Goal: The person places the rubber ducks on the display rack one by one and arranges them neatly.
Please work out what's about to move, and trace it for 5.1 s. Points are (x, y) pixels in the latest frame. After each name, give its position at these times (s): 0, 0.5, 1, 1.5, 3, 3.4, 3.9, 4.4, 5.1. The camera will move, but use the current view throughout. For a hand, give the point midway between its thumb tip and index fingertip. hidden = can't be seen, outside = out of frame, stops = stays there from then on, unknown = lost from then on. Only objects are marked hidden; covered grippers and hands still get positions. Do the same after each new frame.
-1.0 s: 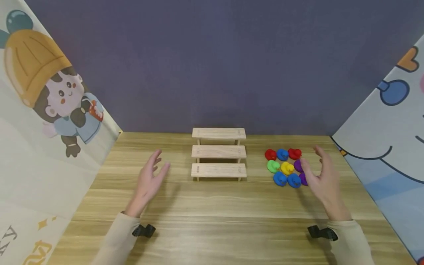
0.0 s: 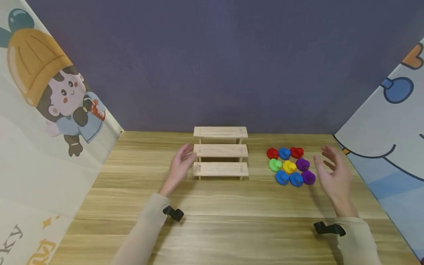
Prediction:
purple rubber duck: (309, 177) (309, 177) (309, 177) (308, 177) (307, 166) (296, 159) (285, 150) (270, 142) (244, 130)
right hand: (324, 151) (323, 157) (320, 168) (313, 176) (312, 165) (302, 157) (290, 149) (274, 140) (247, 129)

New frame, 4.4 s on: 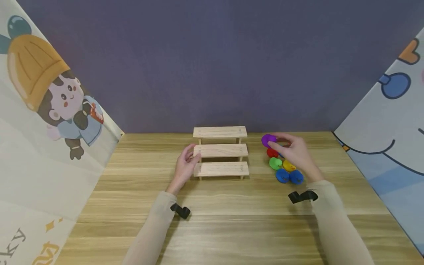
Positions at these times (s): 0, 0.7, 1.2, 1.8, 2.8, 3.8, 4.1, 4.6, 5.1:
purple rubber duck: (269, 141) (243, 129) (222, 128) (209, 130) stops
right hand: (273, 139) (246, 128) (222, 126) (210, 127) (209, 128) (217, 123) (225, 124) (243, 127) (253, 134)

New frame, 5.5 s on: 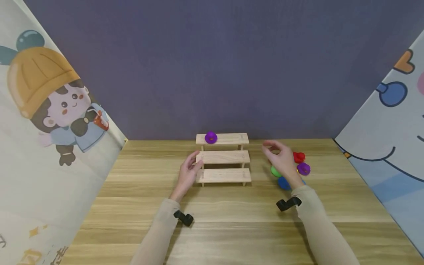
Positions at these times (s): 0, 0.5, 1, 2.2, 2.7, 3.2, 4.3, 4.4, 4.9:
purple rubber duck: (303, 169) (303, 169) (303, 169) (302, 168) (303, 166) (299, 159) (275, 143) (272, 141) (258, 137)
right hand: (266, 145) (292, 154) (311, 163) (308, 167) (309, 164) (305, 158) (280, 141) (278, 139) (262, 134)

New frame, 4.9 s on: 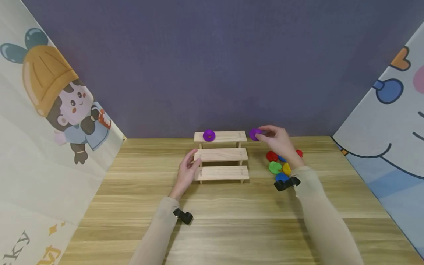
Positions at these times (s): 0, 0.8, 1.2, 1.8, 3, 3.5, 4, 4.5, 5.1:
purple rubber duck: (256, 135) (234, 133) (227, 134) (223, 135) stops
right hand: (260, 132) (238, 130) (230, 131) (225, 133) (228, 129) (242, 127) (262, 131) (286, 137) (304, 148)

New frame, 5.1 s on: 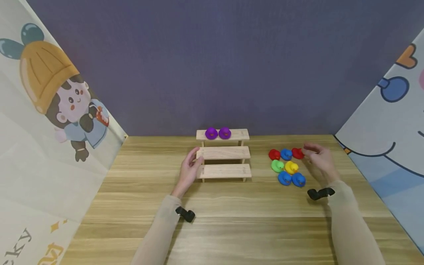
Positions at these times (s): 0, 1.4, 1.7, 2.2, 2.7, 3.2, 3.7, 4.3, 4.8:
red rubber duck: (298, 153) (299, 151) (297, 148) (288, 144) (275, 139) (261, 135) (247, 132) (237, 133) (237, 132)
right hand: (306, 147) (304, 150) (304, 147) (294, 142) (280, 138) (265, 133) (251, 130) (241, 131) (240, 131)

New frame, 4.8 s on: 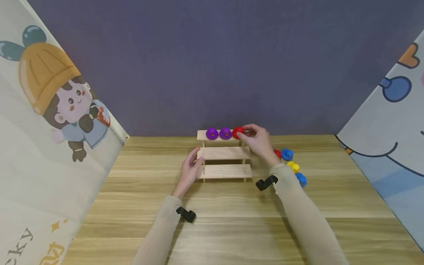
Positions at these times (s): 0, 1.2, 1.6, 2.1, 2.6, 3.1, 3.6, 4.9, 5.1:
right hand: (241, 131) (236, 132) (239, 135) (249, 137) (261, 142) (278, 149) (294, 162) (300, 179) (300, 179)

